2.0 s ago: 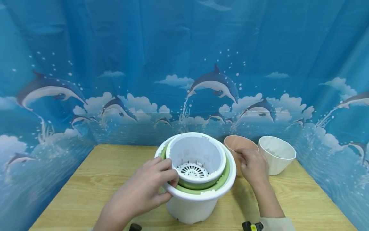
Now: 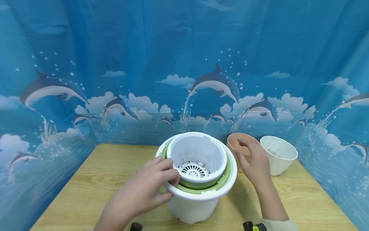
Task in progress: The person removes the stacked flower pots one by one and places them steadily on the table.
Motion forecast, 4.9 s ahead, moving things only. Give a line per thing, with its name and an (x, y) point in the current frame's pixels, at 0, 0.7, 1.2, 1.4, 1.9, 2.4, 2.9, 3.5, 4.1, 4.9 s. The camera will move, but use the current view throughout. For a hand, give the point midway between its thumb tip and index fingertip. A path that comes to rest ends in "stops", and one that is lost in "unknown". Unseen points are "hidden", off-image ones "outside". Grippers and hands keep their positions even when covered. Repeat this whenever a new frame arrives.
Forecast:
small white round flower pot: (197, 158) (197, 158) (196, 158) (196, 159) (196, 158) (196, 158) (198, 153) (204, 146) (215, 132) (234, 121)
right hand: (238, 146) (211, 172) (203, 177) (203, 178) (202, 176) (203, 174) (212, 167) (221, 161) (236, 156) (253, 145)

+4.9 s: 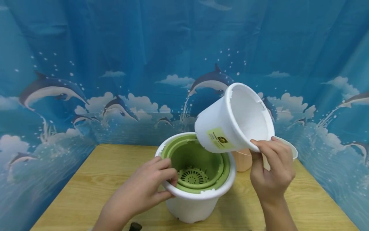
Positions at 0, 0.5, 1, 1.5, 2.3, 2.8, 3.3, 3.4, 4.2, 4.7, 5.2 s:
small white round flower pot: (234, 121) (242, 120) (239, 125) (231, 131) (220, 140) (219, 142) (217, 142) stops
medium green flower pot: (195, 164) (188, 164) (181, 164) stops
large green flower pot: (196, 191) (189, 191) (184, 193) (182, 195) stops
large white round flower pot: (193, 204) (188, 205) (183, 206) (181, 209) stops
left hand: (174, 193) (174, 199) (173, 204) (171, 207) (173, 208) (173, 208) (173, 207) (172, 207) (172, 205) (171, 205) (169, 201)
right hand: (252, 144) (257, 139) (251, 139) (240, 142) (222, 150) (220, 153) (217, 157) (216, 157) (217, 158) (215, 157) (217, 151)

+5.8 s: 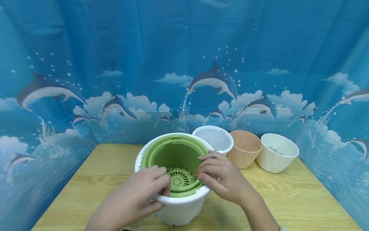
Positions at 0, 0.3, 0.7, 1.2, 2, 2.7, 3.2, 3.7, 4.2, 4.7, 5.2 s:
medium green flower pot: (178, 164) (180, 165) (184, 166) (185, 166) (185, 165) (188, 165) (188, 166) (191, 163) stops
right hand: (198, 177) (196, 183) (194, 190) (192, 192) (191, 192) (190, 186) (189, 189) (191, 180) (187, 185) (189, 181) (194, 175)

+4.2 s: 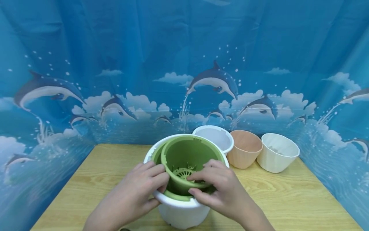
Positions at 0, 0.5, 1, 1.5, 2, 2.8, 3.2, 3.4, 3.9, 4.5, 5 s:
medium green flower pot: (191, 164) (192, 164) (192, 162) (192, 158) (198, 149) (208, 142) (214, 138) (216, 137) (225, 134) (235, 130) (241, 130)
right hand: (188, 186) (190, 182) (194, 176) (200, 171) (212, 166) (225, 162) (233, 160) (235, 160) (244, 159) (250, 153) (255, 148)

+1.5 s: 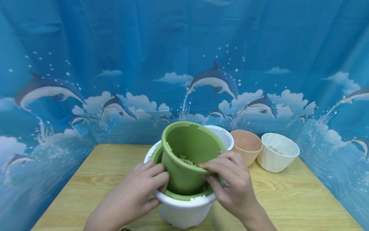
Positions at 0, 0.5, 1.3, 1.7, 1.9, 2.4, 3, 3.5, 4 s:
medium green flower pot: (192, 157) (198, 149) (208, 142) (214, 138) (216, 137) (224, 134) (235, 130) (241, 129) (246, 130)
right hand: (200, 171) (212, 166) (224, 162) (233, 160) (235, 160) (244, 158) (250, 153) (255, 147) (259, 143)

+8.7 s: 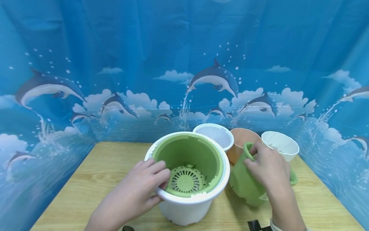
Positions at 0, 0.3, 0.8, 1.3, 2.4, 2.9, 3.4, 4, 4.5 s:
medium green flower pot: (259, 174) (258, 178) (263, 178) (272, 176) (278, 172) stops
right hand: (249, 157) (247, 161) (246, 169) (249, 171) (243, 152) (204, 176) (200, 188) (199, 189) (199, 196)

